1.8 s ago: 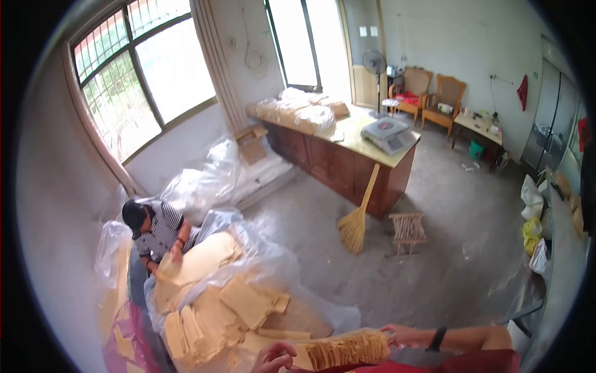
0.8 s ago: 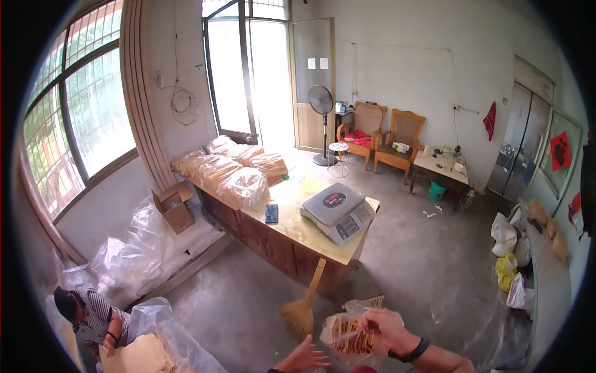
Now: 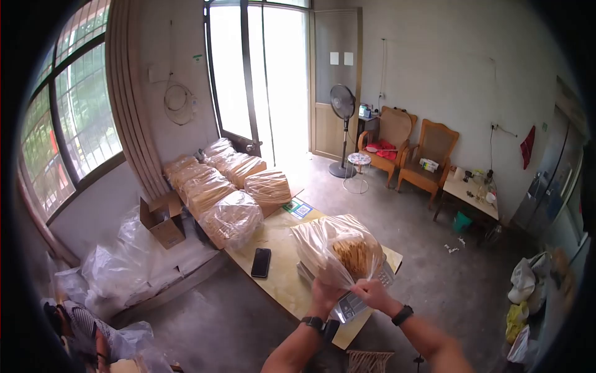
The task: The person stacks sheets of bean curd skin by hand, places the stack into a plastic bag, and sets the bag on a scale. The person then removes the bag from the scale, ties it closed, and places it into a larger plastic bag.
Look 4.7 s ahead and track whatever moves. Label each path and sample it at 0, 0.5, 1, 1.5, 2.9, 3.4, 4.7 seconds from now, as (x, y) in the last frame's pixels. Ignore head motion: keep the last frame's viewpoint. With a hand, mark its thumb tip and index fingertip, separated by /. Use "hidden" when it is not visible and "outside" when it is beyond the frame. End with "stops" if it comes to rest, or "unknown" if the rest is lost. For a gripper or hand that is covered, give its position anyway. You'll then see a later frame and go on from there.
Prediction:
clear plastic bag of bean curd skin: (339, 250) (329, 257) (329, 257) (329, 257) hidden hidden hidden
left hand: (316, 272)/(333, 266) (297, 312)/(297, 310) outside unknown
right hand: (352, 288)/(358, 292) (385, 300)/(385, 292) (341, 366)/(339, 360) outside unknown

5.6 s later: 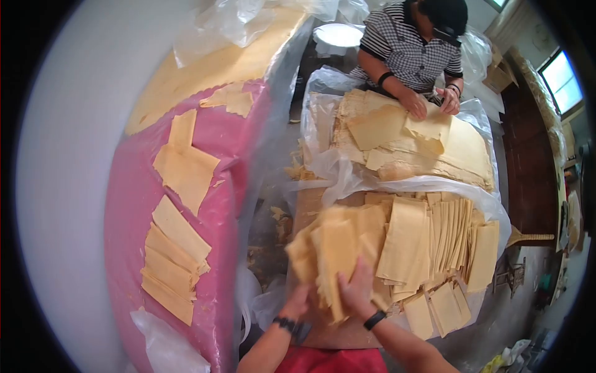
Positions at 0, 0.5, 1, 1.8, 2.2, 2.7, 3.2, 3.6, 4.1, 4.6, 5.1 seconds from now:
stack of folded bean curd sheets: (337, 256) (320, 286) (305, 308) (301, 311) (301, 312) (302, 314) (304, 314) (307, 314) (319, 308) (344, 320) (339, 319)
left hand: (316, 284)/(322, 278) (298, 298)/(306, 289) (288, 319)/(299, 312) (278, 320)/(284, 315) (277, 321)/(284, 317) (280, 319)/(286, 314) (279, 318)/(286, 315) (295, 325)/(289, 313) (308, 317)/(310, 309) (324, 328)/(329, 330) (336, 341)/(328, 323)
right hand: (340, 274)/(362, 256) (340, 279)/(357, 261) (299, 329)/(313, 304) (344, 311)/(352, 301) (338, 318)/(341, 313) (369, 314)/(367, 309) (363, 304)/(368, 295) (363, 306)/(366, 298) (343, 314)/(353, 289) (367, 323)/(368, 307) (345, 333)/(356, 311)

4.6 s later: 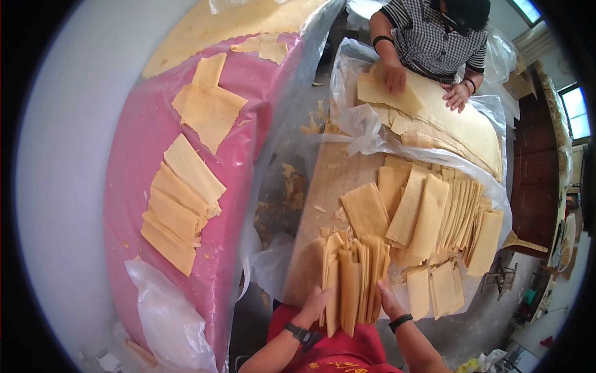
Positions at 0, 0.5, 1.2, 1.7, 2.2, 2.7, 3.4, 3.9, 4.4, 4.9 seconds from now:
stack of folded bean curd sheets: (354, 280) (349, 278) (190, 201) (172, 156) (178, 147) stops
stack of folded bean curd sheets: (413, 210) (413, 210) (413, 210) (413, 210) (413, 210) (416, 215) (436, 227) (430, 218) (436, 232) (436, 238)
left hand: (331, 288)/(335, 291) (342, 302)/(336, 282) (185, 232)/(185, 214) (174, 214)/(171, 208) (339, 246)/(340, 233) (401, 223)/(398, 215) (432, 245)/(428, 229) (423, 239)/(421, 236) (434, 238)/(433, 230) (421, 238)/(419, 229)
right hand: (376, 286)/(376, 271) (352, 294)/(364, 273) (176, 211)/(189, 158) (185, 189)/(175, 158) (415, 238)/(435, 228) (432, 232)/(439, 228) (442, 252)/(442, 248) (424, 252)/(434, 239) (447, 246)/(442, 238) (455, 249)/(450, 242)

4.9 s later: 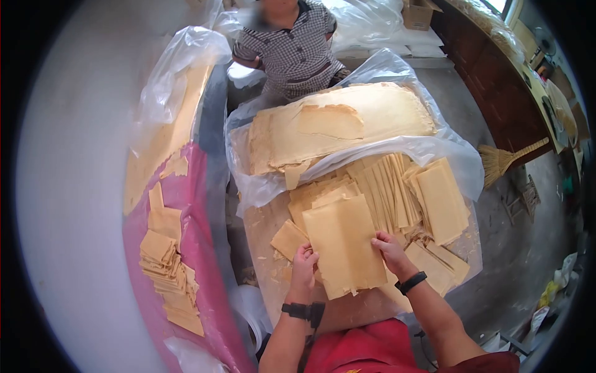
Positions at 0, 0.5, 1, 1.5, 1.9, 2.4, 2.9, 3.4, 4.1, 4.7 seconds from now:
stack of folded bean curd sheets: (343, 242) (338, 242) (332, 245) (334, 242) (331, 239) (343, 233) (338, 235) (343, 233) (343, 229) (338, 221)
left hand: (318, 251)/(315, 244) (326, 255)/(320, 255) (312, 251)/(310, 249) (323, 250)/(315, 246) (314, 254)/(308, 249) (340, 251)/(339, 240) (346, 244)/(343, 222) (341, 233)/(325, 213) (336, 242)/(323, 231) (341, 233)/(331, 231)
right hand: (373, 241)/(366, 237) (349, 260)/(346, 243) (355, 257)/(351, 234) (341, 253)/(346, 232) (324, 267)/(335, 241) (350, 255)/(348, 257) (358, 250)/(362, 246) (352, 247)/(358, 246) (370, 247)/(381, 236) (359, 234)/(368, 222)

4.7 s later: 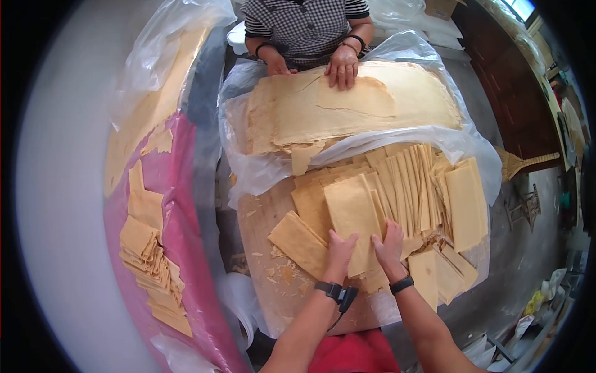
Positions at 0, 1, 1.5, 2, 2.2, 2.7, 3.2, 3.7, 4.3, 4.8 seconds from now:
stack of folded bean curd sheets: (355, 219) (284, 274) (277, 262) (277, 262) (277, 262) (277, 262) (277, 262) (277, 262) (275, 279) (277, 283)
left hand: (357, 232)/(342, 228) (277, 292)/(266, 280) (307, 204)/(291, 199) (332, 213)/(328, 202) (341, 221)/(339, 213) (330, 235)/(325, 226) (335, 199)/(328, 201) (352, 214)/(359, 215) (272, 307)/(274, 293) (264, 297)/(253, 287)
right hand: (377, 235)/(388, 221) (359, 235)/(367, 220) (361, 238)/(365, 225) (368, 224)/(371, 216) (358, 219)/(366, 209) (384, 217)/(380, 215) (374, 237)/(381, 222) (372, 223)/(382, 208) (293, 305)/(297, 279) (293, 277)/(296, 269)

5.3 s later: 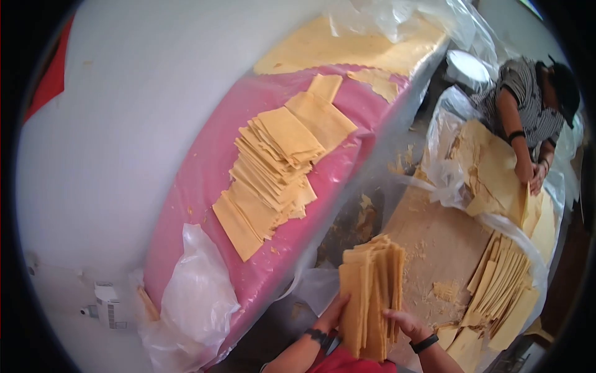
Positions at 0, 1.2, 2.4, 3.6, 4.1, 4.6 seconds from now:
stack of folded bean curd sheets: (372, 294) (242, 214) stops
fanned stack of folded bean curd sheets: (498, 280) (498, 284) (460, 276) (424, 292) (215, 252) (218, 246)
left hand: (351, 293)/(357, 285) (453, 295)/(454, 278) (464, 297)/(462, 287) (407, 323)/(413, 308) (213, 287)/(222, 271) (208, 268)/(217, 260)
right hand: (385, 312)/(384, 293) (492, 316)/(500, 315) (468, 303)/(481, 297) (434, 309)/(436, 298) (204, 281)/(201, 236) (209, 271)/(197, 240)

